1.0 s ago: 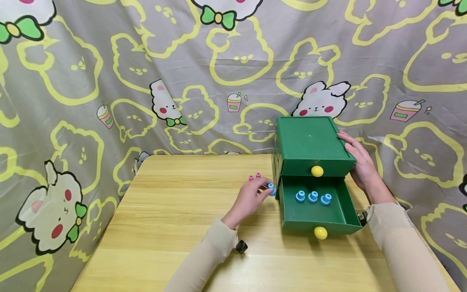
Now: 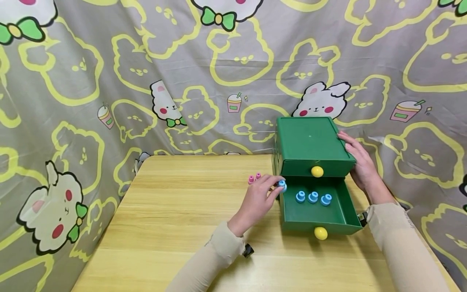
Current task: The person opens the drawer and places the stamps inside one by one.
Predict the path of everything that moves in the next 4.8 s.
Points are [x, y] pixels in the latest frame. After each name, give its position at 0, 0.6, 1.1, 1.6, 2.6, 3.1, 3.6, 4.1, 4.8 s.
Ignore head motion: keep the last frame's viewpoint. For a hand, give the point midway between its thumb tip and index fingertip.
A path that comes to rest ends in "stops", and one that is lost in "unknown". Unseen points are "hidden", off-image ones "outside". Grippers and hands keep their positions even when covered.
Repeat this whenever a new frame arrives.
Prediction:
blue stamp: [282, 186] [303, 189] [320, 197] [327, 205] [325, 212] stops
left hand: [286, 185] [308, 190] [325, 198] [331, 206] [330, 215] [328, 215] [329, 215] [330, 207] [299, 188]

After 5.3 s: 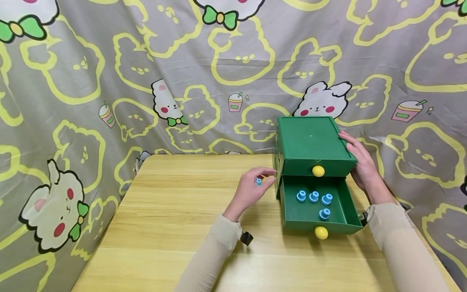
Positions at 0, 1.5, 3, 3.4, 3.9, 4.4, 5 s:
blue stamp: [258, 182] [259, 182] [268, 182] [278, 184] [284, 184] [302, 194] [309, 201]
left hand: [277, 176] [263, 183] [270, 181] [281, 183] [289, 184] [307, 195] [313, 202]

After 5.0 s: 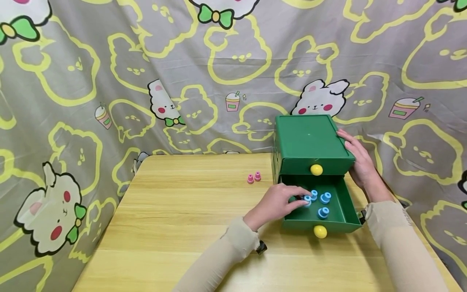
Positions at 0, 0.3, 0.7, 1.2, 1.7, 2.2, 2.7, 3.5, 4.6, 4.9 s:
blue stamp: [307, 200] [307, 203] [307, 207] stops
left hand: [311, 201] [312, 205] [311, 208] [309, 211] [309, 212] [310, 212] [312, 210] [311, 213] [327, 239] [329, 238]

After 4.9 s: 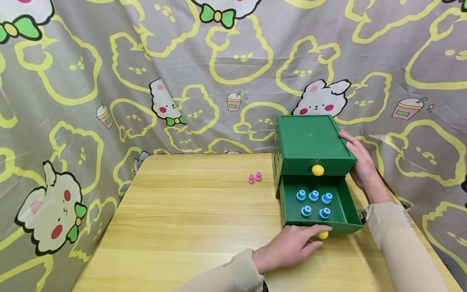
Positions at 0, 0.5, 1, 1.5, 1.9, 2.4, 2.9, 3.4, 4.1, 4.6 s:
blue stamp: [325, 213] [325, 213] [326, 210] [322, 200] [320, 193] [318, 184] hidden hidden hidden hidden
blue stamp: [306, 211] [306, 211] [307, 208] [304, 199] [303, 192] [301, 183] hidden hidden hidden hidden
green drawer with yellow knob: [320, 209] [319, 209] [320, 207] [318, 201] [317, 195] [315, 190] [314, 186] [313, 183] stops
left hand: [330, 238] [331, 237] [332, 233] [328, 221] [326, 212] [323, 201] [320, 190] [319, 187] stops

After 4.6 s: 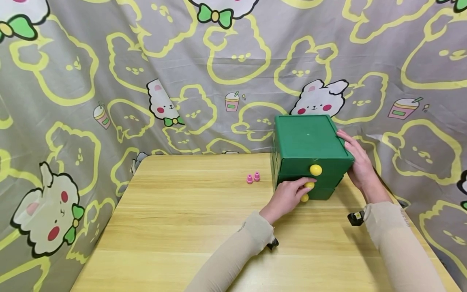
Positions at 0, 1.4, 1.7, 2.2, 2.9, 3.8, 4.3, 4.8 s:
green drawer with yellow knob: [309, 195] [306, 194] [306, 194] [306, 195] [307, 197] [308, 200] [308, 203] [309, 205]
left hand: [316, 186] [310, 198] [311, 198] [311, 199] [312, 203] [314, 210] [317, 216] [318, 221]

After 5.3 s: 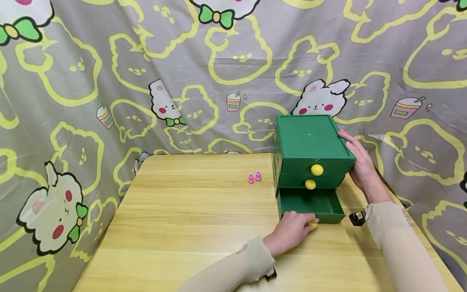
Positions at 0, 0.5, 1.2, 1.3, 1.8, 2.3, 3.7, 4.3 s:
left hand: [320, 226] [322, 234] [325, 243] [326, 243] [327, 246] [326, 238] [255, 180] [255, 182]

